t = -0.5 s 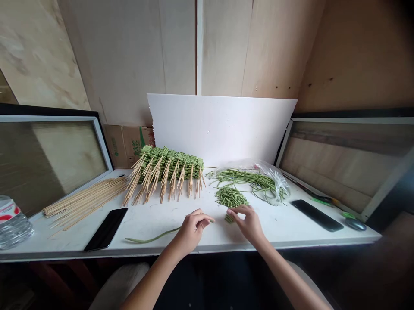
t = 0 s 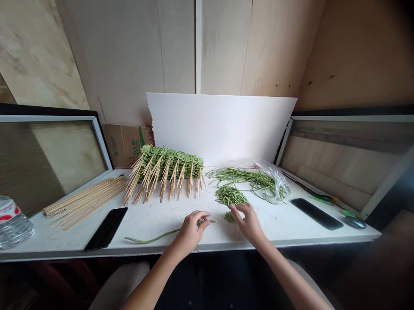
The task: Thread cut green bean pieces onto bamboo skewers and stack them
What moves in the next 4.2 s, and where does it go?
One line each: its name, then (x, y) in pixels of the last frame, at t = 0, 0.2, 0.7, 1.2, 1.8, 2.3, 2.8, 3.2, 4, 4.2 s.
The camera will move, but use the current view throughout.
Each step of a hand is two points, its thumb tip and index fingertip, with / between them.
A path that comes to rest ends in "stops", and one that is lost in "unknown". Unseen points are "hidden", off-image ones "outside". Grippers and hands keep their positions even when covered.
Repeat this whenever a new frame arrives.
long green bean: (168, 233) (169, 233) (172, 233) (167, 239) (170, 236) (172, 236) (180, 270) (184, 259) (186, 261) (192, 257)
left hand: (209, 221)/(212, 216) (211, 223)/(213, 216) (212, 225)/(214, 234) (212, 228)/(210, 241) (209, 221)/(215, 219) (212, 223)/(212, 217) (214, 222)/(217, 230) (210, 217)/(212, 226) (218, 226)/(215, 211) (218, 226)/(218, 223)
right hand: (229, 208)/(228, 213) (215, 224)/(213, 221) (214, 224)/(215, 228) (219, 230)/(219, 235) (228, 212)/(229, 214) (217, 222)/(214, 217) (217, 221)/(216, 225) (225, 212)/(224, 214) (218, 223)/(215, 219) (219, 221)/(216, 221)

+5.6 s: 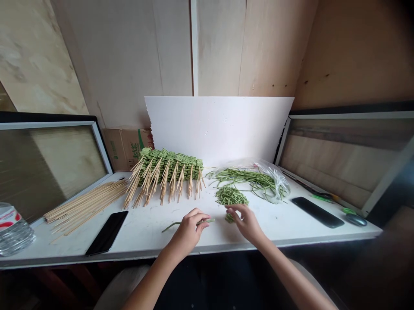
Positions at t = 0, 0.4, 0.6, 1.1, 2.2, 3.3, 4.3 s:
long green bean: (179, 224) (197, 226) (199, 227) (200, 230) (170, 241) (207, 224) (207, 221)
left hand: (209, 222)/(213, 219) (210, 221)/(213, 222) (211, 224)/(215, 226) (213, 227)/(215, 237) (207, 221)/(213, 223) stops
right hand: (228, 210)/(224, 208) (216, 220)/(214, 220) (215, 224)/(215, 226) (217, 222)/(218, 225) (240, 212)/(240, 216) (213, 226)/(212, 226) (233, 210)/(229, 209)

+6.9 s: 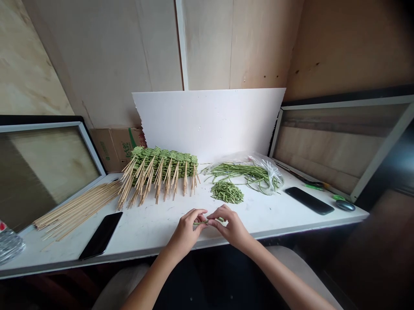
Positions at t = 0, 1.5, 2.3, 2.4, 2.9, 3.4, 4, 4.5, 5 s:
long green bean: (200, 223) (201, 218) (205, 224) (206, 226) (196, 222) (205, 215) (209, 223) hidden hidden
left hand: (205, 222)/(208, 213) (201, 218)/(208, 217) (207, 223)/(209, 231) (206, 226)/(209, 235) (201, 212)/(204, 220) (203, 213)/(204, 212) (209, 220)/(211, 225) (201, 211)/(202, 217) (197, 212)/(197, 212)
right hand: (210, 219)/(209, 218) (225, 202)/(223, 206) (212, 220)/(210, 226) (211, 221)/(210, 229) (225, 203)/(222, 204) (216, 211)/(214, 209) (211, 219)/(210, 224) (224, 200)/(223, 200) (222, 182)/(224, 185)

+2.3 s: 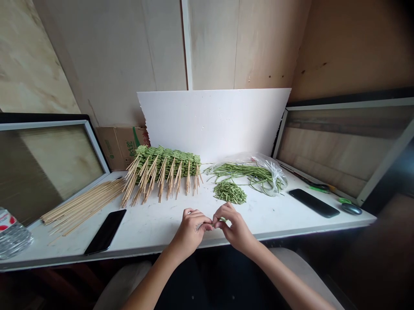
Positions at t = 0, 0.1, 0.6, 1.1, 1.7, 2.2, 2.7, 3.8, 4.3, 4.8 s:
long green bean: (208, 224) (209, 226) (199, 221) (208, 215) (212, 222) hidden hidden hidden hidden hidden
left hand: (210, 223)/(212, 230) (209, 225)/(212, 235) (205, 211)/(207, 219) (206, 212)/(207, 212) (212, 220)/(214, 225) (204, 211)/(205, 216) (200, 212)/(200, 211) (156, 200)/(159, 201) (59, 227)/(53, 228) (60, 223)/(55, 227)
right hand: (215, 219)/(213, 225) (214, 221)/(213, 229) (228, 203)/(225, 204) (219, 211)/(217, 209) (214, 218)/(214, 224) (227, 200)/(226, 200) (225, 182)/(227, 185) (205, 222)/(204, 221) unknown

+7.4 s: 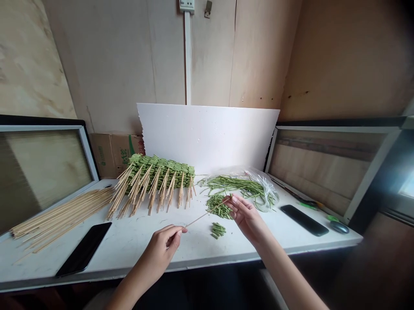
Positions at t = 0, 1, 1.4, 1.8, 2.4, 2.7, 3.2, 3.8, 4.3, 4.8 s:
bamboo skewer: (195, 220) (195, 223) (191, 220) (192, 221) (193, 223) (193, 222) (193, 228) (197, 235) (191, 226) (194, 226)
cut green bean piece: (229, 198) (226, 201) (228, 199) (229, 200) (228, 204) (230, 203) (209, 217) (204, 223) (196, 220) (200, 223)
left hand: (183, 231)/(188, 232) (181, 233)/(188, 236) (178, 230)/(182, 226) (178, 232)/(181, 230) (179, 232)/(182, 238) (179, 233)/(180, 234) (182, 232)/(185, 243) (194, 238)/(192, 254) (183, 233)/(185, 241) (184, 233)/(186, 241)
right hand: (233, 198)/(229, 195) (230, 201)/(229, 201) (231, 200)/(228, 198) (232, 199)/(230, 201) (226, 205)/(225, 206) (229, 202)/(227, 203) (209, 219)/(210, 223) (206, 223)/(205, 225) (217, 223)/(217, 227) (227, 203)/(224, 206)

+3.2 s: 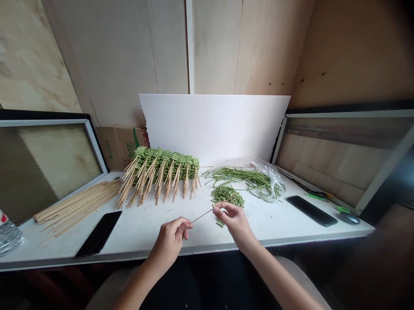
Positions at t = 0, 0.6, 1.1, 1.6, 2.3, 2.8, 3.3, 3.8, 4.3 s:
cut green bean piece: (214, 207) (209, 212) (202, 209) (206, 212) (208, 213) (207, 214) stops
cut green bean piece: hidden hidden hidden (232, 194) (229, 196) (228, 197) (226, 198) (212, 207) (207, 212)
left hand: (188, 220)/(191, 230) (200, 226)/(198, 241) (189, 221)/(192, 229) (190, 221)/(193, 229) stops
right hand: (214, 208)/(215, 212) (212, 212)/(210, 214) (223, 213)/(223, 216) (232, 194)/(230, 196) (236, 192)/(232, 193) (234, 193)/(232, 195) (231, 196)/(229, 197) (217, 206)/(216, 208) (210, 214)/(209, 215)

